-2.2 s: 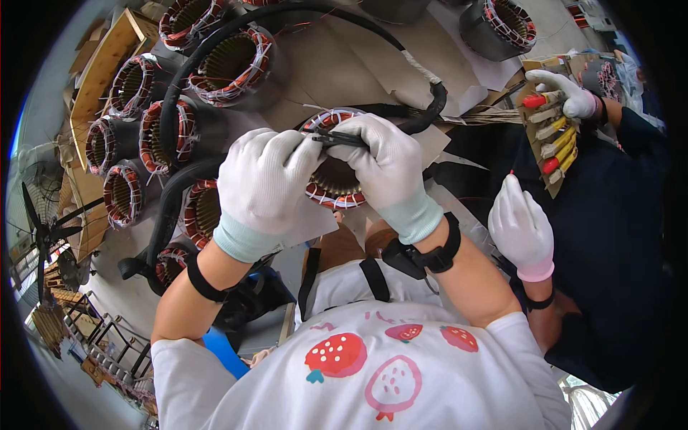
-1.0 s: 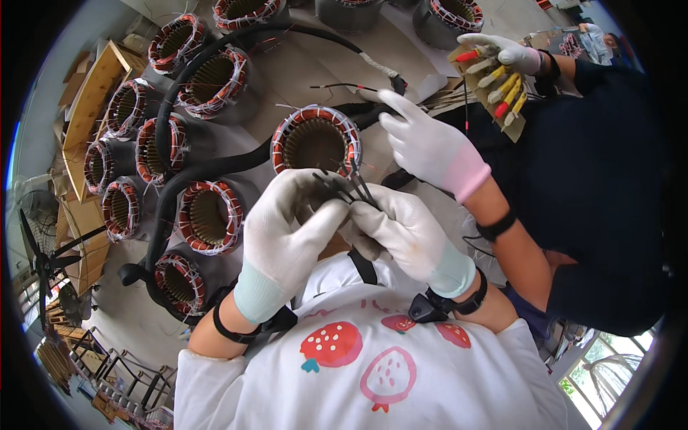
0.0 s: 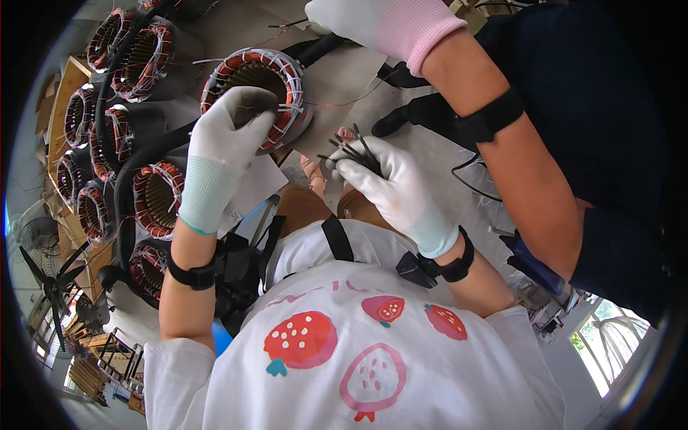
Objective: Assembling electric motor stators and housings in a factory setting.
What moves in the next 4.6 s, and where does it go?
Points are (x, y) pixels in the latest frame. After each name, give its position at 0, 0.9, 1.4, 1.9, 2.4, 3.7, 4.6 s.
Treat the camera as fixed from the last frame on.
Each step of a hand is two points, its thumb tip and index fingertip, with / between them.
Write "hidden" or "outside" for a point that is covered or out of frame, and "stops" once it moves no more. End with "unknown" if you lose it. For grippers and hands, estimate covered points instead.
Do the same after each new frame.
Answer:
bundle of black test leads: (358, 156) (302, 132) (313, 101) (290, 140) (295, 134) (300, 148) (334, 131)
left hand: (268, 112)/(270, 104) (275, 168)/(272, 149) (266, 144)/(256, 121) (257, 155)/(265, 146) (266, 160)/(255, 142) (275, 161)/(280, 160) (216, 118)/(225, 113)
right hand: (343, 169)/(335, 168) (294, 139)/(288, 128) (291, 115)/(290, 109) (289, 146)/(280, 132) (294, 142)/(283, 135) (310, 148)/(289, 138) (322, 146)/(317, 135)

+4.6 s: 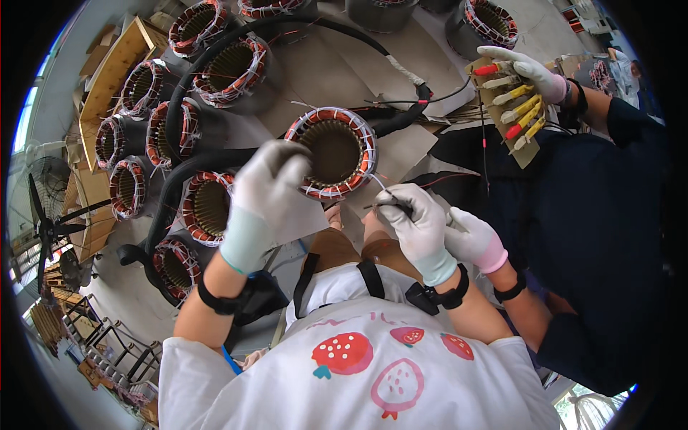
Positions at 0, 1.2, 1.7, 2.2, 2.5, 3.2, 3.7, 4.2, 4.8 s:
bundle of black test leads: (396, 203) (482, 230) (337, 201) (309, 222) (326, 228) (325, 242) (326, 242) (447, 95) (368, 226)
left hand: (306, 163)/(310, 159) (257, 213)/(251, 192) (285, 237)/(280, 223) (273, 230)/(279, 222) (294, 244)/(292, 223) (314, 273)/(306, 250) (293, 255)/(290, 237) (282, 190)/(299, 182) (322, 186)/(326, 175)
right hand: (383, 212)/(382, 203) (449, 235)/(447, 201) (324, 219)/(321, 197) (302, 242)/(300, 228) (308, 243)/(309, 231) (307, 245)/(310, 236) (310, 246)/(312, 236) (419, 108)/(401, 100) (364, 227)/(355, 213)

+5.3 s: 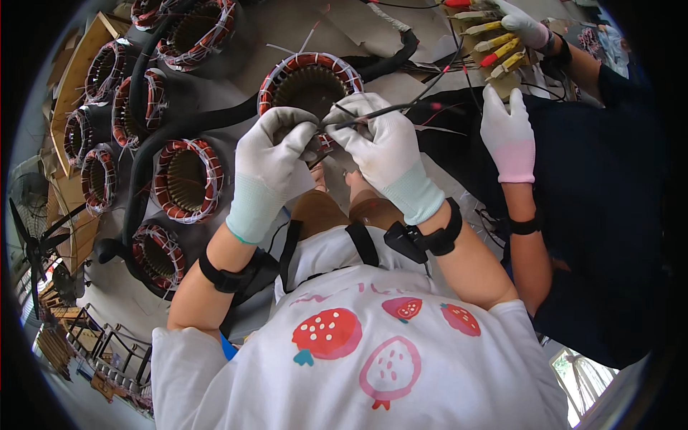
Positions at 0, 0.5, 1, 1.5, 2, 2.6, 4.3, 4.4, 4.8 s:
bundle of black test leads: (357, 119) (354, 119) (356, 124) (342, 138) (322, 137) (286, 136) (290, 153) stops
left hand: (307, 127)/(311, 120) (322, 139)/(319, 126) (332, 141)/(324, 130) (316, 133)/(329, 144) (160, 19)/(177, 11) (229, 130)/(225, 116) (261, 160)/(266, 146) (268, 161)/(278, 157) (267, 151)/(279, 155)
right hand: (334, 127)/(335, 121) (340, 121)/(340, 122) (342, 128)/(345, 124) (345, 136)/(346, 131) (356, 166)/(339, 118) (274, 122)/(264, 107) (312, 144)/(283, 139) stops

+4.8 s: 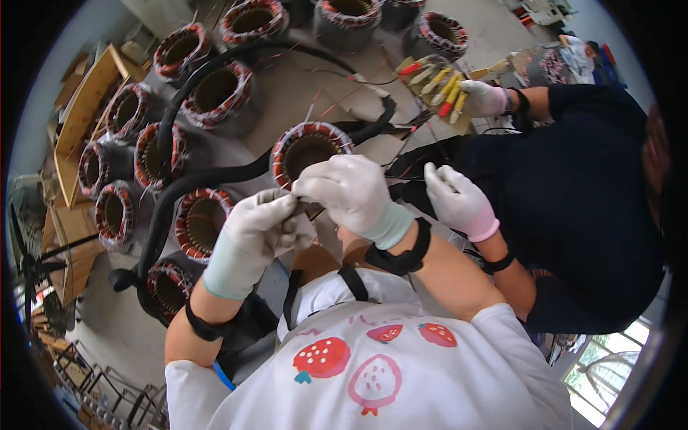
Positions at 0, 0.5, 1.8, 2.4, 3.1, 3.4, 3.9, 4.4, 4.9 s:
left hand: (290, 198)/(297, 202) (298, 257)/(300, 237) (345, 303)/(344, 292) (349, 387)/(347, 382) (344, 384)/(343, 378) (342, 378)/(341, 373) (344, 374)/(343, 367) (339, 363)/(340, 352) (281, 217)/(288, 211)
right hand: (320, 194)/(306, 187) (435, 289)/(430, 284) (410, 299)/(401, 298) (357, 333)/(348, 332) (363, 353)/(355, 352) (363, 345)/(356, 344) (369, 340)/(361, 340) (371, 266)/(364, 255) (300, 217)/(296, 186)

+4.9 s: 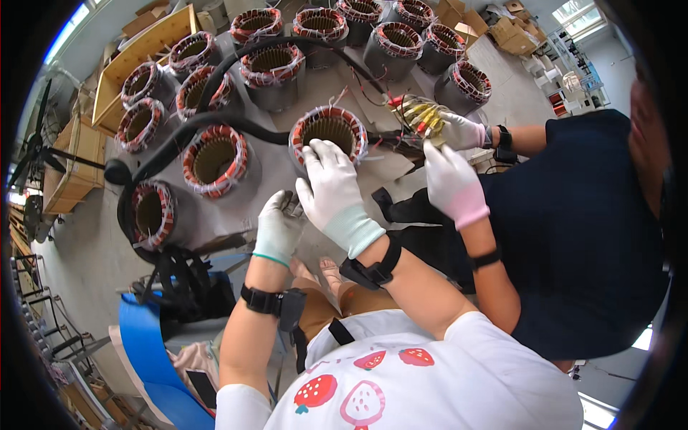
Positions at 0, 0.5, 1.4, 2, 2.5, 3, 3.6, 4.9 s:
copper-wound motor stator: (328, 141) (329, 149) (328, 148) (330, 153) (334, 160) (345, 163) (352, 127) (343, 137)
left hand: (281, 192)/(289, 190) (287, 171)/(302, 164) (284, 164)/(298, 161) (286, 168)/(298, 168) (283, 171)/(293, 177) (300, 150)/(312, 156) (300, 140)/(312, 144) (284, 151)/(295, 150)
right hand: (301, 179)/(308, 149) (286, 164)/(308, 168) (287, 161)/(305, 170) (291, 170)/(309, 172) (299, 181)/(314, 173) (321, 191)/(331, 179) (372, 148)/(366, 158) (352, 154)/(347, 168)

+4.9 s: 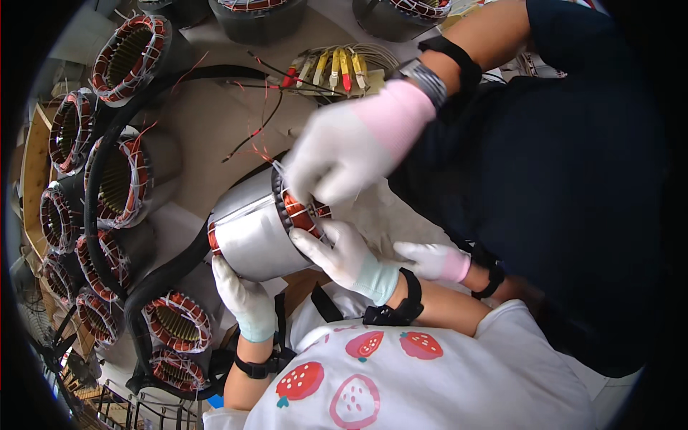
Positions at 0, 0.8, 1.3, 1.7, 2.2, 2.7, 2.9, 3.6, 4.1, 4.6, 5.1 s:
copper-wound motor stator: (267, 224) (240, 235) (234, 214) (327, 264) stops
left hand: (219, 263)/(225, 240) (202, 258)/(211, 233) (221, 256)/(236, 237) (326, 296)/(327, 284) (308, 276)/(316, 279) (303, 272)/(311, 273) (293, 271)/(304, 267) (299, 297)/(310, 291) (322, 327)/(330, 316) (343, 356)/(346, 346) (377, 372)/(379, 366)
right hand: (293, 239)/(297, 243) (271, 259)/(265, 236) (259, 324)/(233, 312) (300, 347)/(277, 353) (335, 353)/(319, 355) (364, 331)/(355, 320) (358, 300)/(353, 279) (277, 213)/(274, 209) (267, 210)/(263, 204) (400, 291)/(392, 285) (403, 323)/(396, 317)

